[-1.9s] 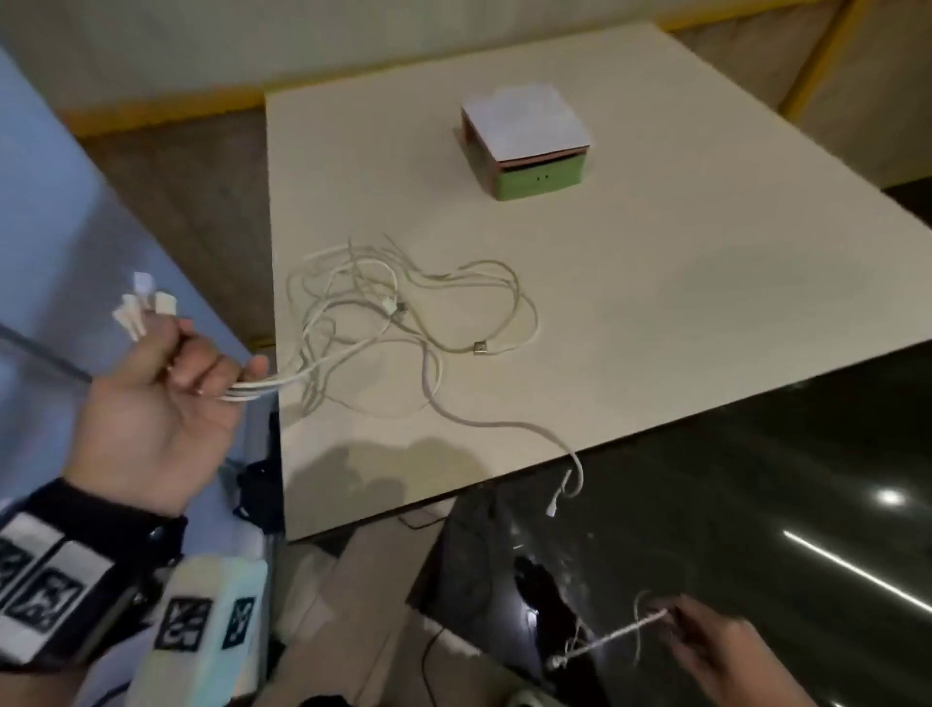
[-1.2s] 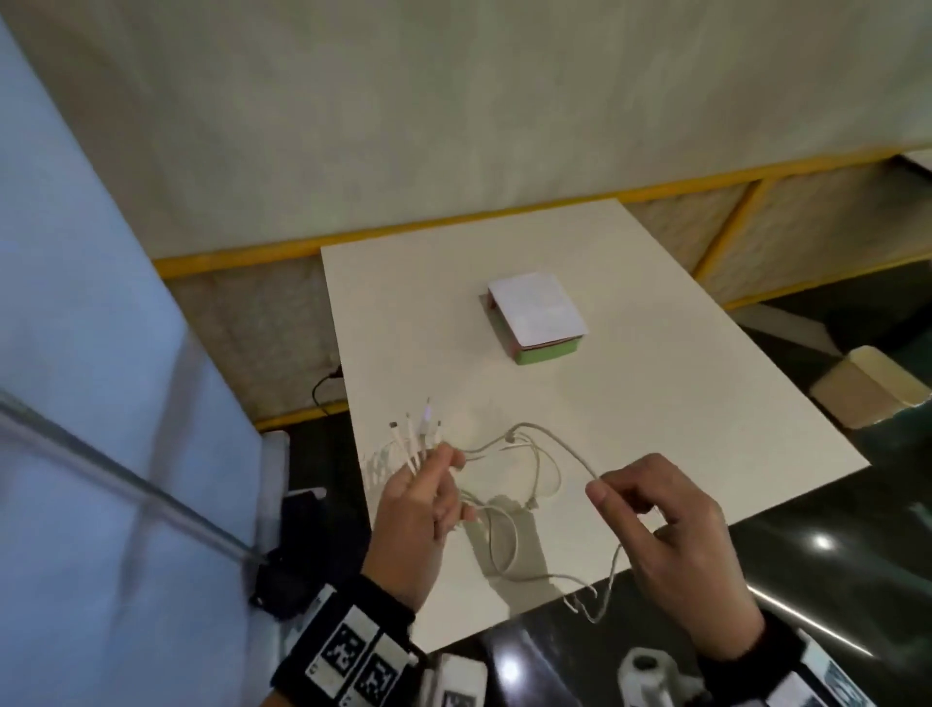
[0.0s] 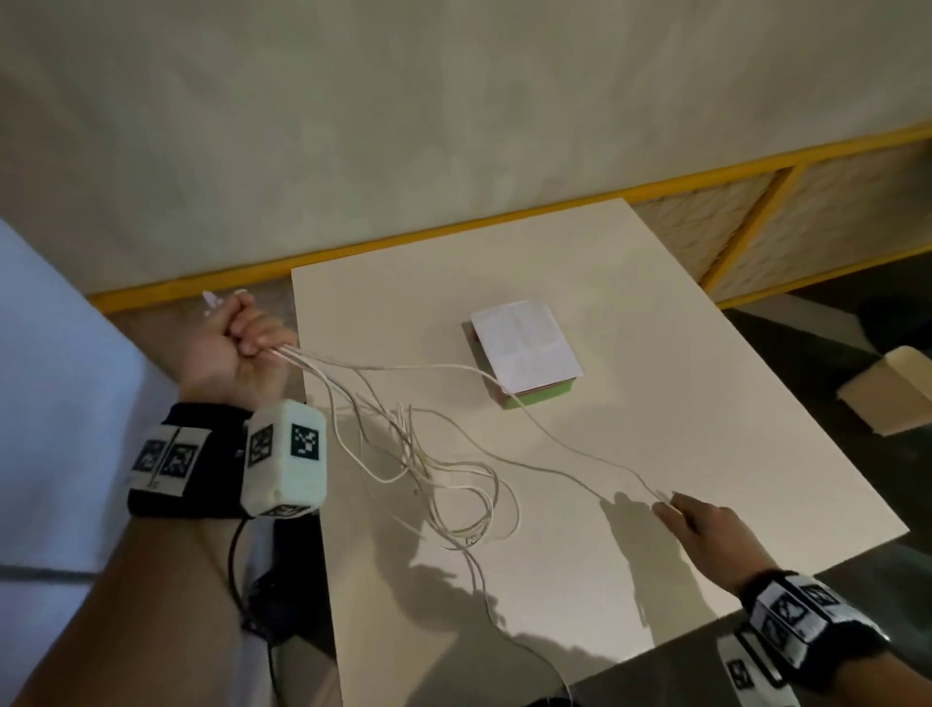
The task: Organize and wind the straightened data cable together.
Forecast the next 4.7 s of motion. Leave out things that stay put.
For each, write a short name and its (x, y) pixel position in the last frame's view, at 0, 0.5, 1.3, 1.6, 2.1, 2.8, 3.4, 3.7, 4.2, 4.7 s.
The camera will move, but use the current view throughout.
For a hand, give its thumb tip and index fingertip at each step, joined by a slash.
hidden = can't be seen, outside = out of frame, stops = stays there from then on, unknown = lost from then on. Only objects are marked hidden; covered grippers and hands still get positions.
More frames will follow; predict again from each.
bundle of white data cables: (422, 459) (376, 469) (376, 470) (383, 494) (413, 452) (486, 461) (462, 476) (464, 462) (441, 485) (434, 488)
left hand: (244, 297)/(240, 303) (213, 272)/(226, 287) (148, 357)/(150, 370) (230, 376)/(223, 387) (284, 383)/(277, 396) (268, 388)/(259, 400) (241, 416)/(229, 423) (241, 424)/(232, 429) (275, 420)/(268, 430) (254, 390)/(253, 407)
right hand: (655, 505)/(679, 536) (504, 441)/(486, 414) (521, 429)/(523, 442) (580, 453)/(591, 433) (399, 462)/(429, 471) (520, 495)/(525, 485) (549, 474)/(544, 477) (557, 447)/(552, 440) (461, 498)/(480, 520) (473, 472)/(457, 506)

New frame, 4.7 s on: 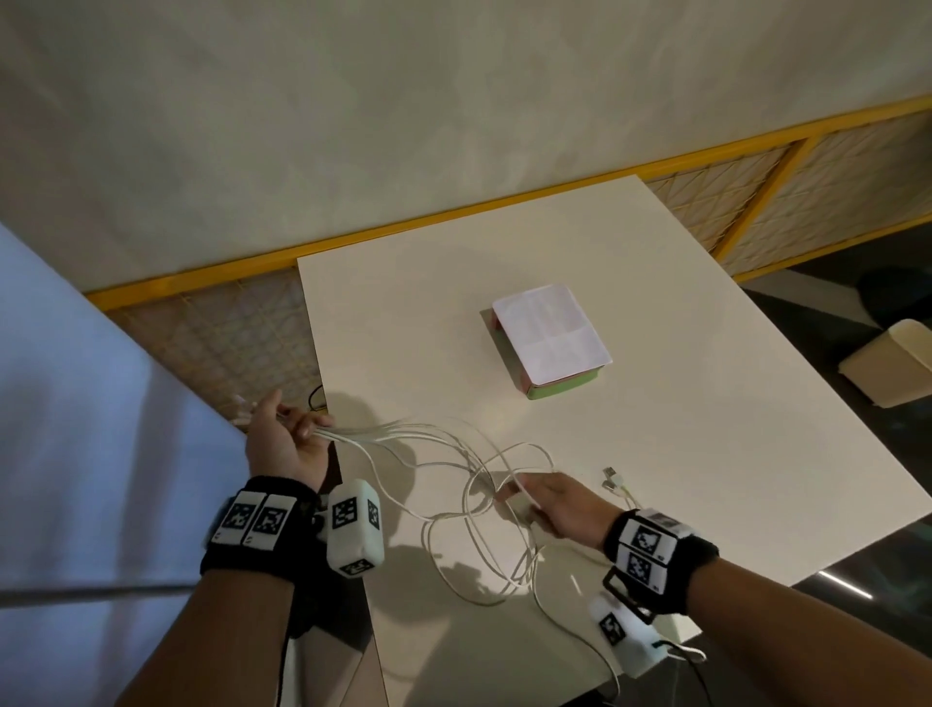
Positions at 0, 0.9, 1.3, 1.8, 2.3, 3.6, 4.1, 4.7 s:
bundle of white data cables: (478, 488) (469, 475) (489, 496) (492, 489) (490, 510) (476, 467) (499, 455) (500, 484)
left hand: (282, 393)/(283, 411) (301, 405)/(298, 423) (284, 407)/(275, 427) (248, 418)/(240, 436) (246, 436)/(240, 455) (306, 396)/(304, 411) (367, 397)/(401, 407) (430, 406)/(439, 419)
right hand: (516, 470)/(500, 505) (456, 520)/(447, 517) (581, 486)/(571, 499) (707, 446)/(706, 464) (719, 437)/(722, 433) (510, 488)/(522, 496) (512, 464)/(530, 486) (503, 527)/(526, 466)

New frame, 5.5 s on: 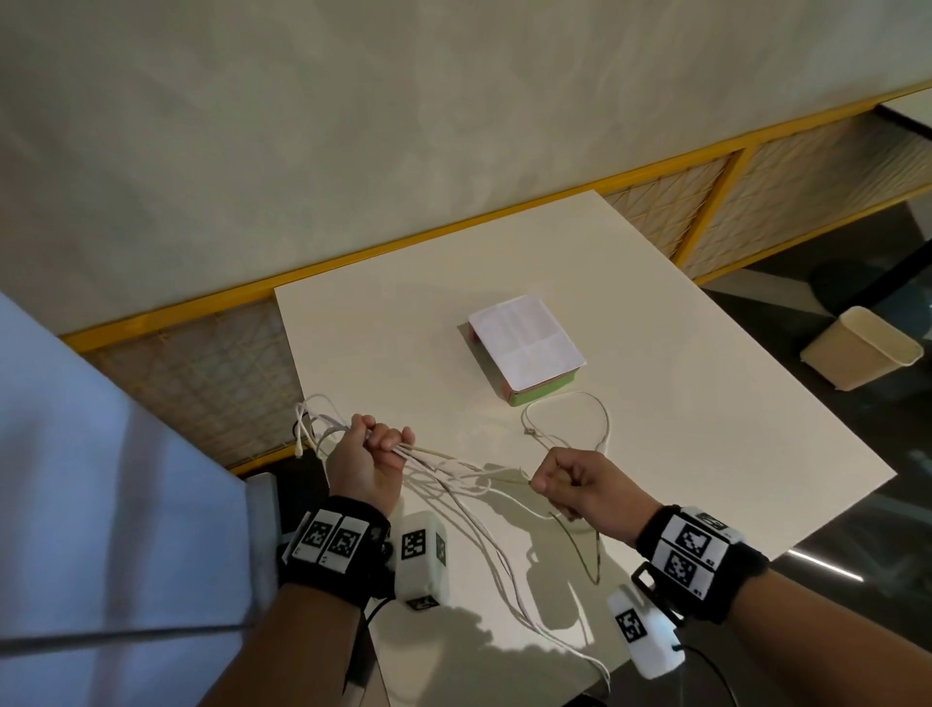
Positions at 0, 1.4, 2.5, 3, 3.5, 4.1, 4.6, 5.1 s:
bundle of white data cables: (459, 484) (468, 486) (473, 475) (481, 475) (470, 504) (422, 466) (444, 468) (481, 458)
left hand: (360, 415)/(371, 424) (370, 433)/(382, 441) (349, 445)/(358, 453) (353, 444)/(361, 453) (339, 461)/(344, 467) (352, 416)/(363, 428) (274, 429)/(265, 435) (286, 416)/(279, 421)
right hand: (533, 482)/(542, 492) (533, 450)/(553, 464) (675, 370)/(664, 362) (706, 378)/(690, 366) (651, 419)/(638, 413) (400, 508)/(405, 462) (555, 509)/(588, 519) (645, 470)/(676, 496)

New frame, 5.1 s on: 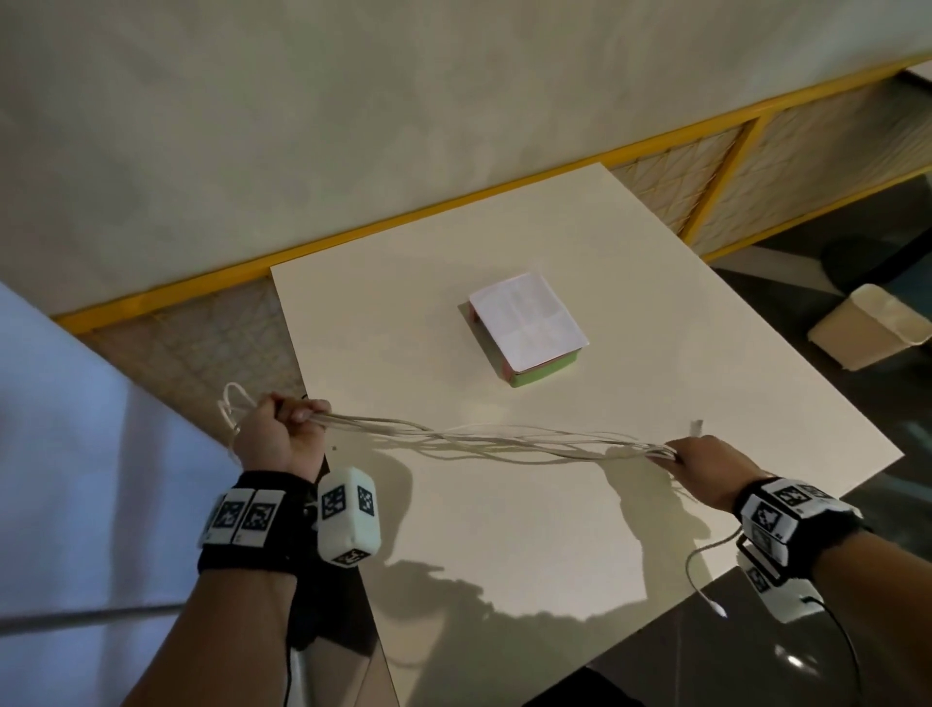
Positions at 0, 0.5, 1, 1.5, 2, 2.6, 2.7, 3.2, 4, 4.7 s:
bundle of white data cables: (481, 440) (504, 458) (493, 468) (468, 459) (515, 475) (521, 487) (513, 499) (494, 494) (536, 477) (524, 482)
left hand: (282, 398)/(274, 404) (338, 445)/(353, 445) (413, 474)/(407, 485) (536, 432)/(554, 480) (452, 424)/(461, 435) (442, 440)/(445, 451) (442, 447)/(448, 458) (453, 442)/(462, 462) (362, 442)/(352, 464) (407, 442)/(400, 461)
right hand: (648, 452)/(678, 478) (672, 445)/(686, 467) (592, 445)/(595, 454) (558, 453)/(559, 459) (551, 487)/(569, 499) (675, 503)/(685, 493) (680, 532)/(661, 454) (497, 497)/(502, 477) (682, 482)/(704, 489) (542, 510)/(545, 415)

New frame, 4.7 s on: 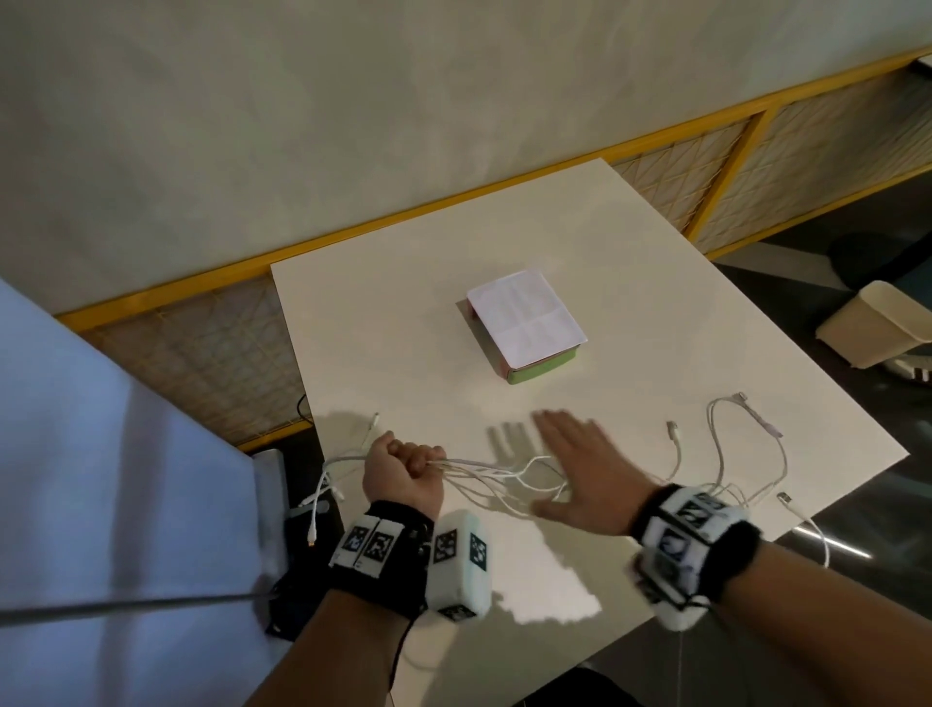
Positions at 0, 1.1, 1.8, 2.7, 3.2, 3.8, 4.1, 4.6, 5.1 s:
bundle of white data cables: (517, 478) (580, 485) (517, 425) (501, 429) (493, 440) (477, 446) (473, 447) (474, 443) (435, 447)
left hand: (400, 438)/(392, 457) (396, 428)/(384, 447) (395, 414)/(392, 408) (440, 450)/(430, 474) (509, 485)/(479, 458) (498, 466)/(492, 479) (498, 463)/(487, 477) (488, 440)/(504, 458) (436, 420)/(455, 439)
right hand: (534, 507)/(539, 411) (586, 507)/(598, 498) (464, 433)/(479, 431) (496, 430)/(517, 451) (481, 407)/(484, 438) (474, 401)/(476, 437) (475, 404)/(466, 443) (473, 401)/(450, 411) (469, 512)/(453, 470)

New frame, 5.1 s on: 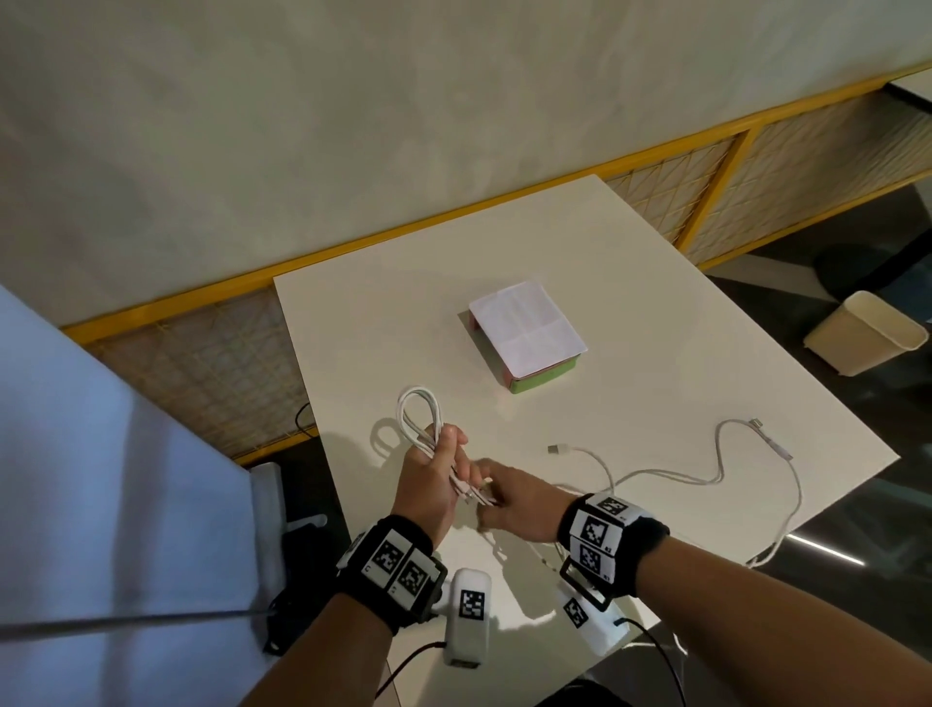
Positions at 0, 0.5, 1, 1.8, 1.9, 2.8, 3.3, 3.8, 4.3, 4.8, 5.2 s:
bundle of white data cables: (444, 455) (451, 492) (483, 506) (488, 514) (486, 511) (478, 466) (473, 458) (451, 453) (435, 468) (494, 503) (492, 509)
left hand: (445, 428)/(464, 446) (468, 464)/(454, 482) (525, 525)/(506, 514) (516, 509)/(511, 538) (525, 516)/(519, 519) (532, 490)/(521, 462) (512, 457)/(496, 490) (478, 446)/(478, 460) (452, 442)/(452, 456) (531, 509)/(510, 513) (530, 526)/(522, 526)
right hand: (479, 519)/(462, 478) (520, 511)/(553, 517) (489, 466)/(496, 477) (499, 468)/(492, 467) (498, 465)/(488, 464) (481, 429)/(458, 422) (471, 454)/(466, 392) (469, 489)/(483, 503) (507, 547)/(535, 554) (520, 489)/(506, 452) (507, 482)/(484, 454)

